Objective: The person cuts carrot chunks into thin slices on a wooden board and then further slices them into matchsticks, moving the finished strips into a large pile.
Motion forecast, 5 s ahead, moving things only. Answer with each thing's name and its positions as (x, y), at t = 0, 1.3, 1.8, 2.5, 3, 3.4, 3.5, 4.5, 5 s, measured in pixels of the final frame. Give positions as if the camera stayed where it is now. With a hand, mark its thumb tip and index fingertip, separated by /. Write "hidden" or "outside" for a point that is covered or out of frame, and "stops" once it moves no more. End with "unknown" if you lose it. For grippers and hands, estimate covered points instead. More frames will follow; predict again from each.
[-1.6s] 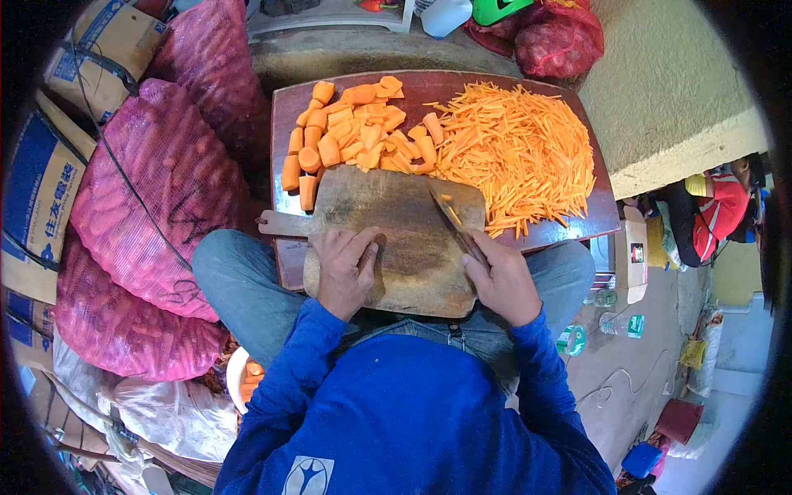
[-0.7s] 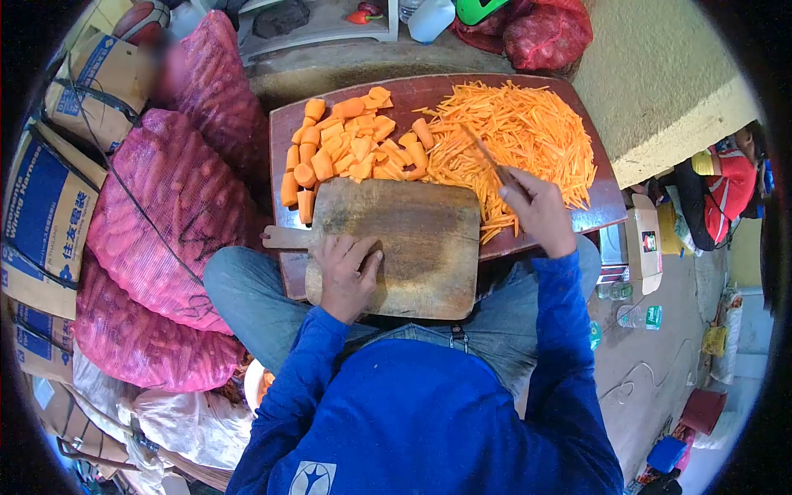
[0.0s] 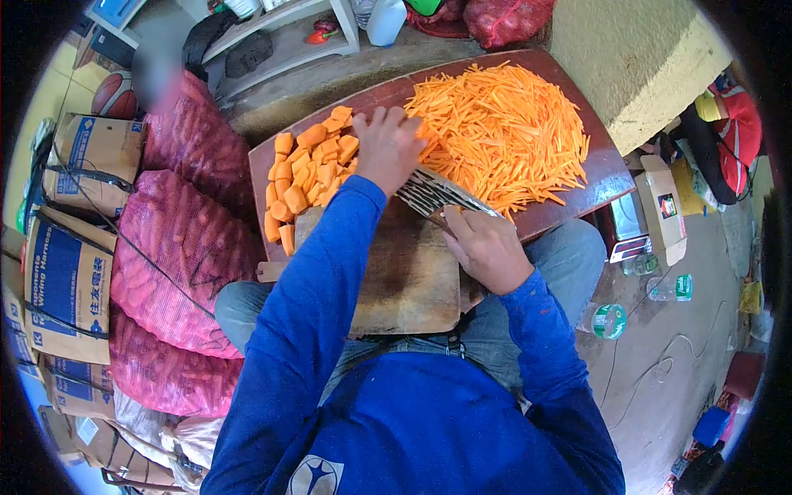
cleaver knife with wooden handle: (443, 198) (413, 219) (406, 217) (386, 254) (393, 256) (365, 272) (357, 266) (384, 287) (365, 270)
stack of carrot slices: hidden hidden (337, 252) (315, 245) (361, 287) (361, 287) (361, 287) (357, 268) (357, 264)
left hand: (421, 144)/(418, 124) (334, 148)/(331, 123) (342, 263)/(322, 234) (337, 254)/(317, 234) (362, 273)/(350, 253) (345, 270)/(328, 249) (346, 274)/(328, 252) (373, 289)/(370, 268) (366, 290)/(369, 267)
right hand: (448, 238)/(449, 211) (434, 257)/(431, 231) (429, 257)/(430, 234) (409, 286)/(409, 258) (421, 290)/(418, 264) (395, 294)/(389, 267) (381, 284)/(377, 258) (411, 331)/(405, 293) (388, 305)/(385, 278)

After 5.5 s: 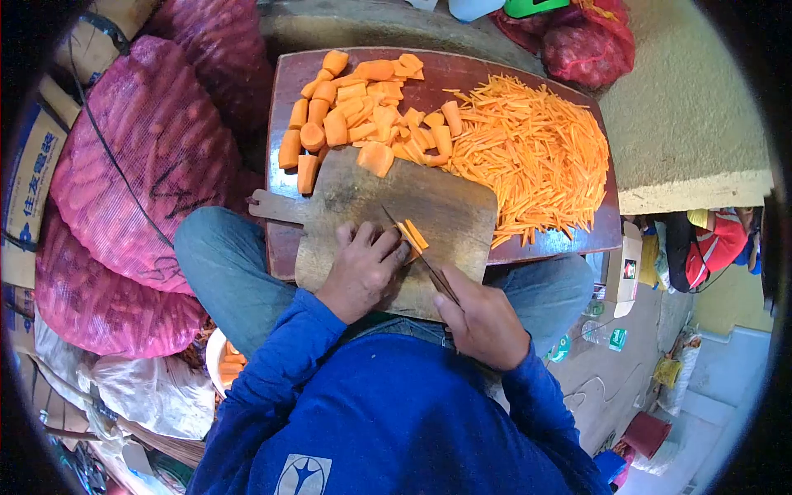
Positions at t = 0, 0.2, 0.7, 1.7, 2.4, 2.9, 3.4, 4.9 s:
cleaver knife with wooden handle: (417, 251) (407, 238) (400, 232) (407, 253) (399, 244) (407, 252) stops
right hand: (437, 300)/(441, 275) (421, 285)/(425, 257) (417, 279)/(421, 249) (426, 302)/(428, 268) (407, 282)/(412, 246) (428, 304)/(430, 271) (429, 306)/(432, 274) (420, 301)/(422, 271)

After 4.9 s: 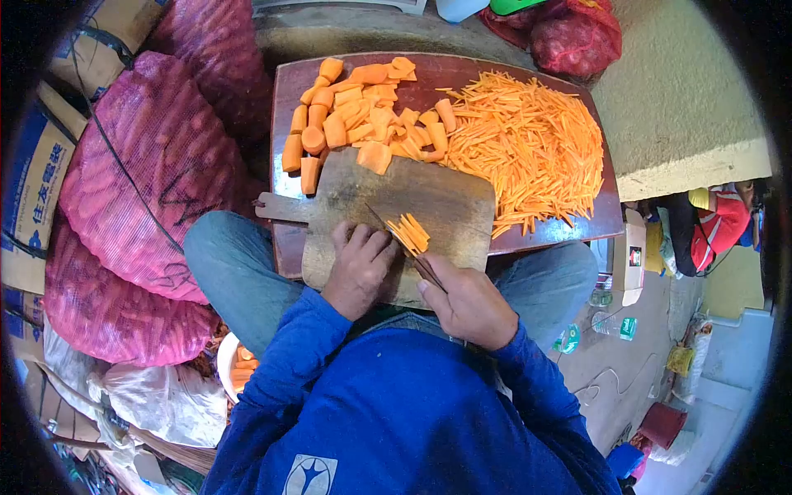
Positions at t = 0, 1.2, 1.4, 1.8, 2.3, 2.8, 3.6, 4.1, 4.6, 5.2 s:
cleaver knife with wooden handle: (403, 244) (401, 240) (430, 230) (415, 249) (411, 243) (412, 242) (484, 190) (544, 156) (507, 160) (505, 161)
stack of carrot slices: (403, 236) (384, 231) (395, 232) (391, 228) (392, 230) (392, 229) hidden hidden hidden hidden
left hand: (388, 264)/(395, 242) (391, 256)/(394, 242) (392, 253)/(391, 241) (392, 256)/(396, 241) (391, 255)/(394, 236) (394, 254)/(396, 239) (381, 232)/(378, 227) (389, 237)/(387, 227) (469, 168)/(469, 149) (485, 111)/(482, 94)
right hand: (423, 289)/(423, 260) (418, 279)/(418, 259) (444, 275)/(442, 253) (437, 293)/(439, 275) (434, 287)/(435, 270) (432, 286)/(434, 269) (496, 222)/(497, 205) (557, 171)/(545, 167) (514, 205)/(524, 189) (512, 208)/(521, 191)

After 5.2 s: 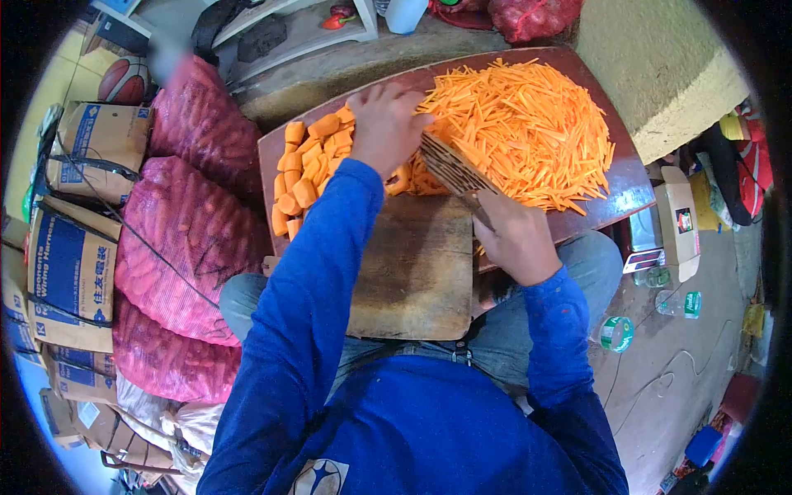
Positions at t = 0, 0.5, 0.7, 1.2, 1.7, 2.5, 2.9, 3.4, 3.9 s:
cleaver knife with wooden handle: (455, 173) (447, 177) (446, 173) (444, 178) (442, 178) (438, 179) (437, 180) (421, 215) (394, 284)
left hand: (430, 124)/(422, 106) (389, 182)/(386, 148) (398, 179)/(398, 145) (383, 169)/(372, 138) (367, 120)/(359, 95) (366, 126)/(371, 113) (357, 185)/(359, 163) (389, 285)/(380, 262) (380, 300)/(383, 273)
right hand: (478, 221)/(483, 200) (468, 222)/(471, 189) (466, 223)/(469, 190) (464, 224)/(467, 190) (463, 225)/(467, 193) (459, 226)/(462, 194) (459, 227)/(462, 194) (449, 256)/(449, 232) (418, 329)/(413, 293)

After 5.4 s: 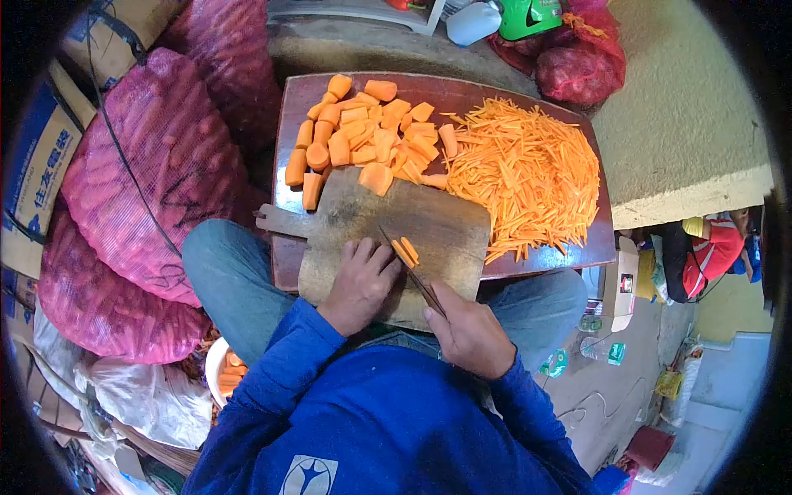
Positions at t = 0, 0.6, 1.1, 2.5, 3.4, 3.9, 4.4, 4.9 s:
cleaver knife with wooden handle: (410, 270) (399, 261) (404, 266) (410, 254) (461, 231) (461, 241) (427, 280) (420, 275)
flat carrot slab: (376, 178) (376, 178) (376, 178) (376, 178) (376, 178) (388, 200) (397, 262) (402, 261)
left hand: (389, 280)/(396, 258) (388, 280)/(395, 257) (386, 283)/(392, 259) (386, 269)/(387, 255) (386, 216)/(381, 193) (387, 216)/(389, 193) (379, 294)/(399, 269) (395, 291)/(403, 265)
right hand: (427, 315)/(430, 284) (415, 301)/(416, 275) (418, 309)/(422, 280) (424, 296)/(424, 270) (471, 267)/(471, 251) (465, 274)/(469, 253) (446, 316)/(446, 298) (440, 315)/(439, 288)

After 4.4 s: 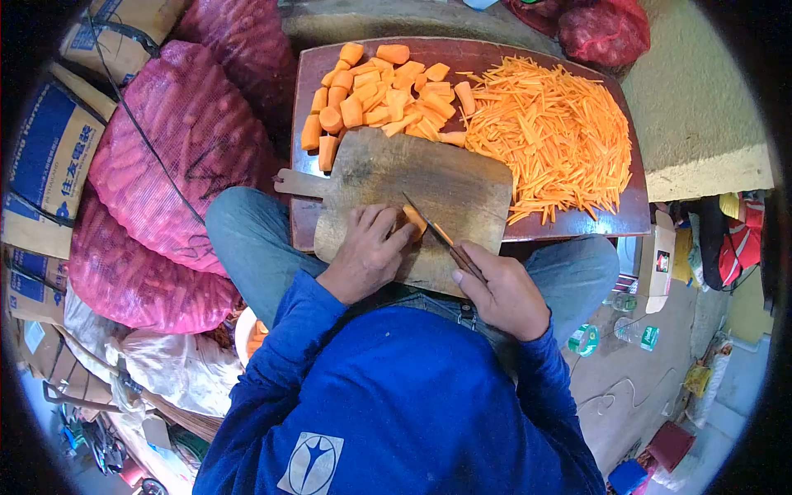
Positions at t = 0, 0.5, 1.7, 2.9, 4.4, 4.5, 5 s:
cleaver knife with wooden handle: (439, 235) (433, 231) (421, 234) (406, 226) (390, 221) (390, 223) (396, 236)
left hand: (394, 252)/(413, 225) (411, 249)/(417, 222) (406, 249)/(409, 230) (398, 257)/(409, 234) (391, 254)/(396, 235) stops
right hand: (459, 274)/(459, 255) (452, 274)/(453, 245) (440, 273)/(441, 250) (424, 266)/(427, 238) (409, 263)/(413, 237) (411, 267)/(415, 240) (412, 273)/(415, 249)

